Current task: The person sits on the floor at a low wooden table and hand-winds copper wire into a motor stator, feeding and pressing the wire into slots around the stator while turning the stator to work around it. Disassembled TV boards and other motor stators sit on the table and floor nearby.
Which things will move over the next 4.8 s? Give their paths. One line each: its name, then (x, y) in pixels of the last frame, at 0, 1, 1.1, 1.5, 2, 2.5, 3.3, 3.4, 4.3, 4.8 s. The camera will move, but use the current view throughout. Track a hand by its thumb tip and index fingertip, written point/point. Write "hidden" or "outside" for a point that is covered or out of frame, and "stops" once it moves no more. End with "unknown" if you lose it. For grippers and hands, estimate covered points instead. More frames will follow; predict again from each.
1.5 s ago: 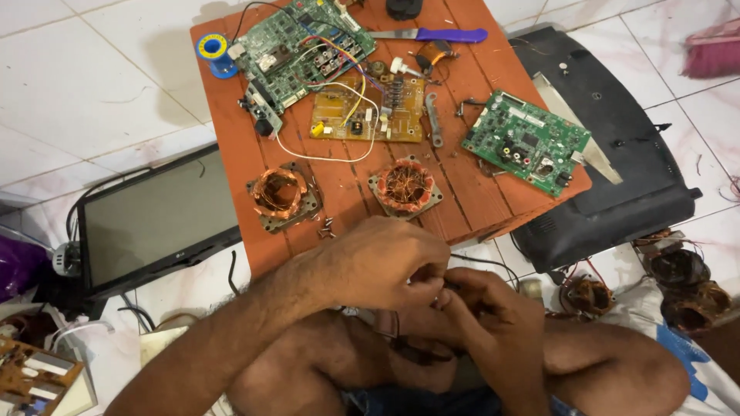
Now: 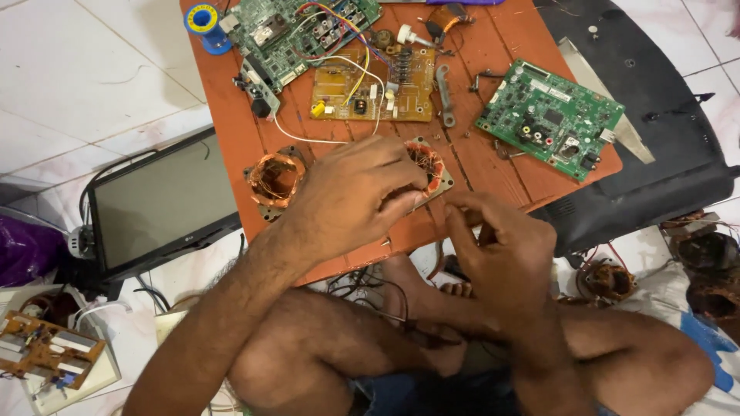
left hand: (413, 197)/(414, 186) (413, 196)/(408, 189) (413, 195)/(408, 188) (412, 196)/(405, 191) (412, 201)/(407, 189) (409, 204)/(408, 188) (413, 195)/(411, 190) (416, 192)/(413, 189) (411, 185)/(404, 194) (411, 183)/(399, 194)
right hand: (453, 214)/(452, 203) (459, 199)/(456, 201) (459, 199)/(456, 199) (461, 198)/(456, 198) (459, 198)/(455, 200) (448, 195)/(450, 194) (462, 193)/(465, 202) (459, 194)/(463, 200) (447, 205)/(456, 207) (442, 207)/(452, 214)

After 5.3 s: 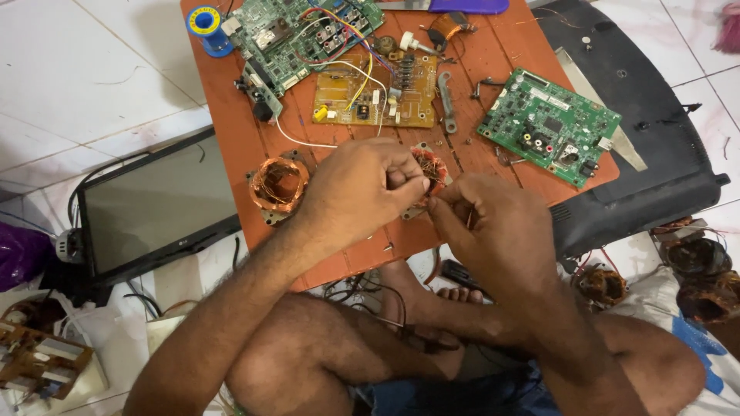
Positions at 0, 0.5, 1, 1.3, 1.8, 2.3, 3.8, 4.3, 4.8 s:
thin copper wire strand: (429, 194) (429, 195) (427, 200) (447, 202) (449, 242) (472, 250) hidden (453, 271) (459, 251)
left hand: (411, 185)/(399, 192) (411, 185)/(410, 188) (410, 182)/(403, 188) (433, 211)/(425, 213) (415, 174)/(416, 164) (404, 196)/(410, 180) (402, 204)/(409, 189) (396, 209)/(411, 182) (407, 207)/(412, 182)
right hand: (436, 208)/(450, 218) (437, 210)/(443, 215) (436, 220)/(435, 206) (446, 221)/(442, 176) (495, 251)/(480, 241) (522, 271)/(511, 266) (553, 264)/(542, 253) (482, 285)/(465, 281) (485, 266)/(469, 263)

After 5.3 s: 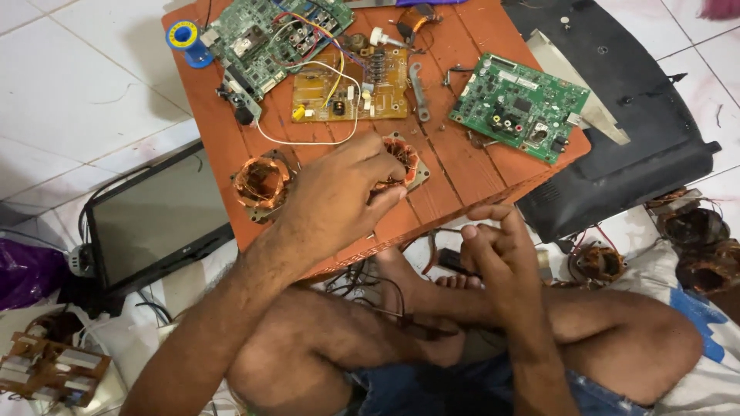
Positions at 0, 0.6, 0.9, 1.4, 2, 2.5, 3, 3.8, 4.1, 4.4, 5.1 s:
thin copper wire strand: (451, 222) (431, 175) (424, 176) (427, 173) (427, 166) (424, 170) (421, 186) (421, 189) (417, 193) stops
left hand: (394, 194)/(391, 182) (395, 190)/(392, 180) (397, 191)/(394, 179) (396, 192)/(390, 183) (395, 195)/(388, 184) (382, 195)/(389, 179) (378, 200)/(384, 186) (403, 198)/(402, 181) (397, 190)/(403, 183) (409, 191)/(404, 179) (388, 187)/(387, 182)
right hand: (471, 232)/(470, 218) (442, 185)/(438, 176) (439, 185)/(436, 174) (440, 177)/(439, 172) (433, 167)/(435, 163) (438, 178)/(432, 168) (428, 186)/(428, 184) (428, 185)/(431, 182) (426, 199)/(426, 189) (420, 205)/(418, 201) (427, 201)/(429, 194)

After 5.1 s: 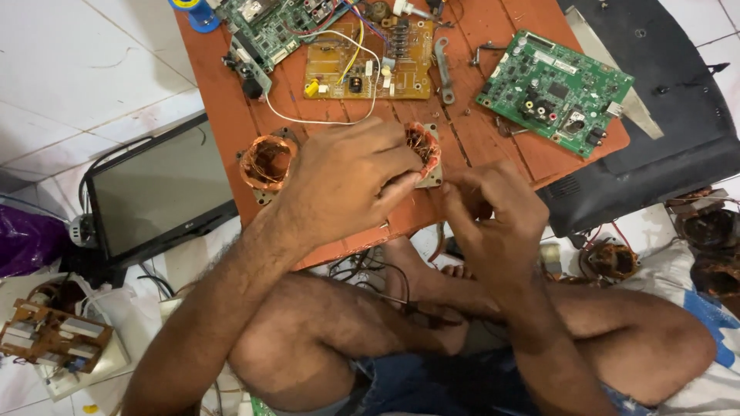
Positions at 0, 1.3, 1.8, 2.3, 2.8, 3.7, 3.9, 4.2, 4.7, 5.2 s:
left hand: (408, 173)/(407, 167) (411, 176)/(407, 170) (411, 175)/(408, 169) (410, 176)/(409, 168) (411, 176)/(409, 168) (413, 178)/(411, 169) (420, 180)/(414, 170) (419, 175)/(420, 164) (425, 174)/(423, 164) (430, 171)/(425, 160)
right hand: (449, 190)/(452, 181) (448, 187)/(445, 175) (449, 184)/(446, 174) (448, 183)/(447, 173) (448, 182)/(446, 172) (443, 181)/(444, 172) (443, 182)/(446, 174) (439, 182)/(443, 173) (440, 186)/(441, 175) (438, 191)/(426, 173)

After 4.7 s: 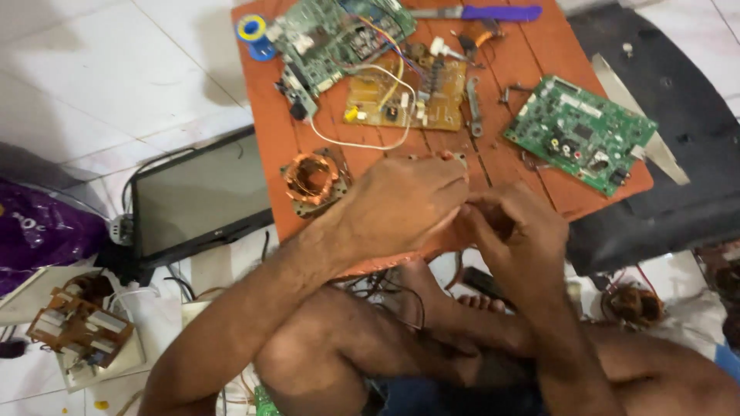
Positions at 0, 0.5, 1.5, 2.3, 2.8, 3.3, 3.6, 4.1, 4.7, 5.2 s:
thin copper wire strand: (465, 202) (475, 198) (554, 160) (473, 231) (461, 218) (452, 227) (452, 229) (442, 238) (499, 216) (485, 182)
left hand: (455, 197)/(453, 187) (465, 193)/(462, 183) (448, 208)/(452, 148) (447, 213)/(450, 145) (440, 213)/(441, 187) (441, 215)/(434, 189) (438, 212)/(452, 155) (428, 216)/(456, 156) (426, 207)/(426, 191) (424, 194)/(427, 186)
right hand: (467, 209)/(470, 199) (467, 213)/(457, 196) (609, 153)/(588, 157) (495, 242)/(480, 239) (467, 231)/(466, 225) (452, 243)/(449, 245) (453, 247)/(446, 245) (449, 260)/(440, 248) (533, 218)/(546, 205) (499, 190)/(494, 171)

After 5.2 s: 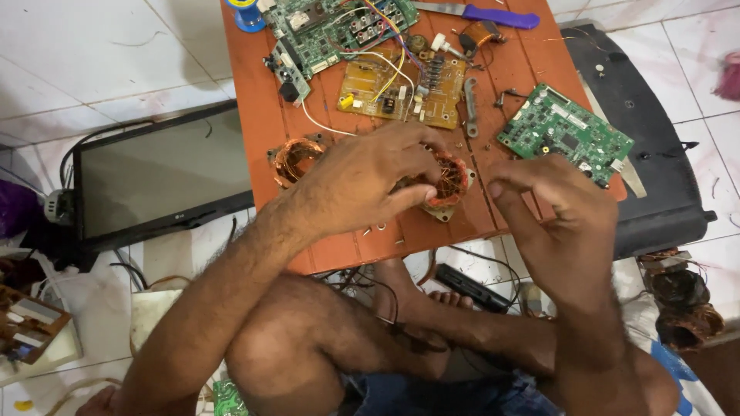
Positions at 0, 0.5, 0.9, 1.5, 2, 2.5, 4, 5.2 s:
thin copper wire strand: (483, 184) (468, 177) (466, 174) (465, 174) (463, 174) (460, 178) stops
left hand: (424, 191)/(426, 184) (417, 173)/(423, 166) (419, 174)/(421, 168) (418, 175)/(423, 170) (421, 179)/(426, 171) (420, 177)/(422, 174) (420, 165)/(421, 171) (425, 172)/(426, 162)
right hand: (495, 192)/(494, 173) (487, 182)/(487, 182) (489, 171)/(487, 181) (479, 173)/(484, 180) (478, 179)/(482, 181) (477, 185)/(472, 179) (468, 188)/(470, 182) (469, 187)/(461, 187)

